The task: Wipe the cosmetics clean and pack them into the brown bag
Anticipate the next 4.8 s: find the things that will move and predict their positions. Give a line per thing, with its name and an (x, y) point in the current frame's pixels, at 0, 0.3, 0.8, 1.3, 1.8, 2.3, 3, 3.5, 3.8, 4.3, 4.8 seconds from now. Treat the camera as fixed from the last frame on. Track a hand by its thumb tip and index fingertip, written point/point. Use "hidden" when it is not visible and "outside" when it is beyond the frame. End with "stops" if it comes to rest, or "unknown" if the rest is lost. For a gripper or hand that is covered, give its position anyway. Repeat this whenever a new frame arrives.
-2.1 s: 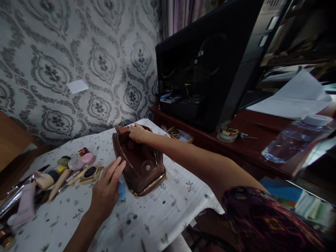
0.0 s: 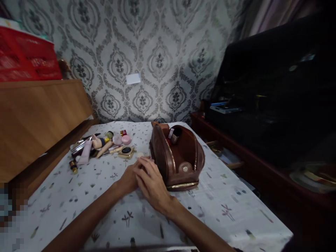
blue cleaning cloth: hidden (136, 186) (117, 157) (145, 162) (139, 160) (133, 163) (132, 167) (133, 169) (129, 167) (131, 166) (132, 166)
small cream-colored round jar: hidden (140, 157) (140, 157) (139, 158) (138, 160) (138, 162) (141, 162) (140, 164) stops
right hand: (139, 177)/(132, 170) (135, 171)/(133, 166) (134, 169)/(132, 166) (142, 166)/(144, 156) (139, 165)/(140, 157) (137, 167)/(137, 158) (137, 163)/(138, 159) (137, 170)/(137, 160) (136, 170)/(136, 161) (133, 170)/(136, 159) (137, 167)/(136, 159)

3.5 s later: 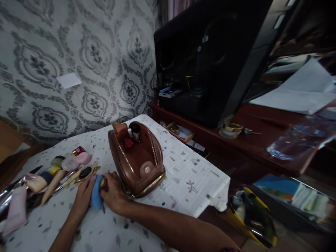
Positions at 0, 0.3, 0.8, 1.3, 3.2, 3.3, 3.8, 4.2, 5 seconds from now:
blue cleaning cloth: (96, 194) (92, 193) (92, 193) (94, 190) (62, 201) (61, 198) (43, 187) (29, 210) (31, 228)
small cream-colored round jar: (103, 183) (100, 184) (99, 185) (102, 184) (98, 181) (98, 180) (99, 178) (95, 178) (95, 177)
left hand: (97, 176)/(100, 176) (93, 177)/(97, 175) (95, 176)/(96, 177) (90, 175)/(93, 173) (49, 191)/(56, 186) (50, 184)/(56, 181) (52, 169)/(47, 167) (44, 184)/(41, 181) (43, 202)/(46, 192)
right hand: (102, 192)/(99, 181) (99, 194)/(97, 183) (96, 195)/(96, 181) (101, 189)/(98, 180) (98, 187)/(97, 179) (97, 186)/(97, 179) (100, 181)/(99, 176) stops

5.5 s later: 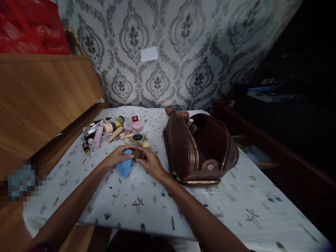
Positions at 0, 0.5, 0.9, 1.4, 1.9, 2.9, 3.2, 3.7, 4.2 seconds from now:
blue cleaning cloth: (125, 165) (137, 157) (134, 157) (130, 157) (136, 158) (135, 160) (135, 161) (133, 160) (130, 160)
small dark round jar: (136, 154) (143, 157) (141, 157) (139, 155) (142, 152) (140, 149) (139, 150) (139, 154) (138, 157)
left hand: (135, 156)/(137, 150) (139, 148)/(140, 147) (137, 148)/(137, 149) (134, 146)/(135, 145) (142, 156)/(141, 146) (138, 151)/(140, 145) (138, 152)/(142, 148) (136, 149)/(140, 153) (136, 147)/(137, 145)
right hand: (137, 159)/(135, 149) (140, 160)/(137, 154) (138, 161)/(136, 154) (137, 160)/(136, 150) (137, 157)/(141, 149) (140, 151)/(142, 149) (139, 152)/(139, 155) (137, 156)/(136, 153) (135, 166)/(135, 151)

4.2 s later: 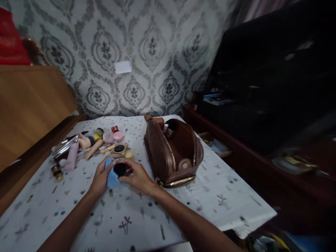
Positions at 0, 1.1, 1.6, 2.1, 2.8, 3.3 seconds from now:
blue cleaning cloth: (112, 175) (154, 159) (157, 161) (157, 162) stops
small dark round jar: (120, 169) (182, 135) hidden hidden hidden hidden
left hand: (117, 160)/(118, 157) (154, 147)/(166, 143) (153, 149)/(165, 142) stops
right hand: (118, 180)/(116, 164) (176, 140)/(180, 129) (155, 137)/(154, 132) (147, 126)/(149, 122) (161, 130)/(158, 129) (155, 152)/(151, 146)

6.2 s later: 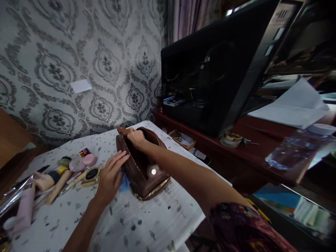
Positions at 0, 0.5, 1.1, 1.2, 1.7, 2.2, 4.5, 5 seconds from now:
right hand: (131, 136)/(131, 138) (136, 147)/(135, 146) (135, 146)/(134, 148) (135, 146)/(134, 148) (134, 148)/(128, 147) (133, 147)/(126, 148) unknown

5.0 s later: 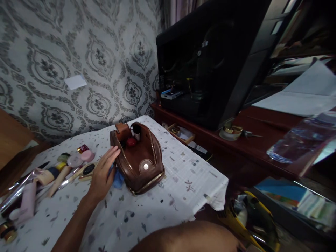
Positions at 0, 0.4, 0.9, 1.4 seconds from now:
blue cleaning cloth: (118, 178) (116, 179) (83, 185) (87, 195)
left hand: (114, 165)/(120, 151) (111, 166)/(114, 151) (86, 176)/(87, 173) (85, 180)/(87, 181)

